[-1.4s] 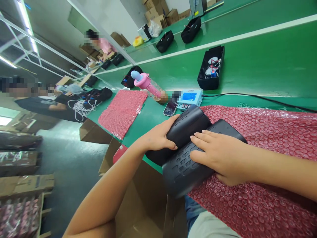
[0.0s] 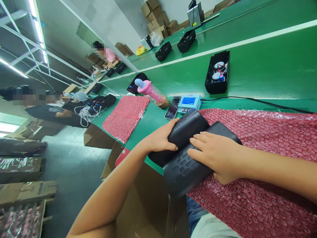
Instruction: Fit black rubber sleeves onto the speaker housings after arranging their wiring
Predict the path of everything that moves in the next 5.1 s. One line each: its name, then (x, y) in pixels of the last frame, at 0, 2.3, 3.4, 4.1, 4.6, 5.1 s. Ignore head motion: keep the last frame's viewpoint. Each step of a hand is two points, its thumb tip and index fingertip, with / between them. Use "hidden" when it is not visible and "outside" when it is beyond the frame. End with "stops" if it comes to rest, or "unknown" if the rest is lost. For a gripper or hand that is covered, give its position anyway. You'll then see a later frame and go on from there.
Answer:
black speaker in rubber sleeve: (180, 136) (205, 70) (231, 60) stops
black speaker in rubber sleeve: (201, 159) outside outside stops
open black speaker housing with drivers and wires: (218, 71) (218, 71) hidden hidden hidden (242, 139)
left hand: (179, 148)/(180, 119) (209, 66)/(200, 49) unknown
right hand: (214, 175)/(192, 155) outside unknown

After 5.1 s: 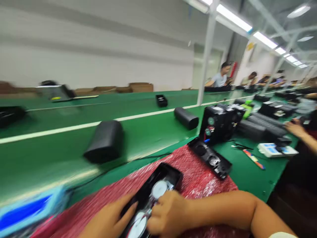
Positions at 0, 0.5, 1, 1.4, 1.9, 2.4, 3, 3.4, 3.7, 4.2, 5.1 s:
open black speaker housing with drivers and wires: (150, 204) (163, 207) (162, 205) (161, 205) (161, 207) (160, 208) (163, 212) (162, 212) (162, 213) (156, 209) (158, 208)
right hand: outside/(160, 226) outside/(162, 234) outside/(148, 237) outside/(165, 229) outside/(169, 230) (163, 233)/(158, 226) (165, 216)/(158, 228) (169, 204)/(168, 205) (166, 205)/(164, 202) (163, 199)/(161, 198) (162, 210)/(159, 213)

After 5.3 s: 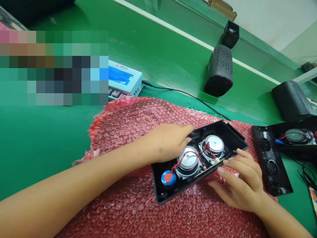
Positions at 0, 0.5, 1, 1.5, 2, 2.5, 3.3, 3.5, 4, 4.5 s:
open black speaker housing with drivers and wires: (199, 159) (201, 167) (200, 166) (201, 166) (203, 169) (206, 175) (207, 177) stops
left hand: (190, 140)/(189, 138) (193, 146)/(192, 144) (194, 147)/(193, 145) (194, 147)/(192, 144) (215, 211)/(215, 195) (208, 205)/(203, 198) (205, 205)/(204, 202) (204, 205)/(205, 201) (214, 207)/(201, 201) (207, 201)/(201, 202)
right hand: (214, 177)/(218, 173) (212, 176)/(212, 175) (215, 175)/(217, 180) (210, 178)/(211, 174) (223, 180)/(228, 178) (219, 207)/(220, 210) (221, 215)/(212, 214) (219, 214)/(210, 214) (216, 200)/(220, 194) (218, 202)/(217, 192)

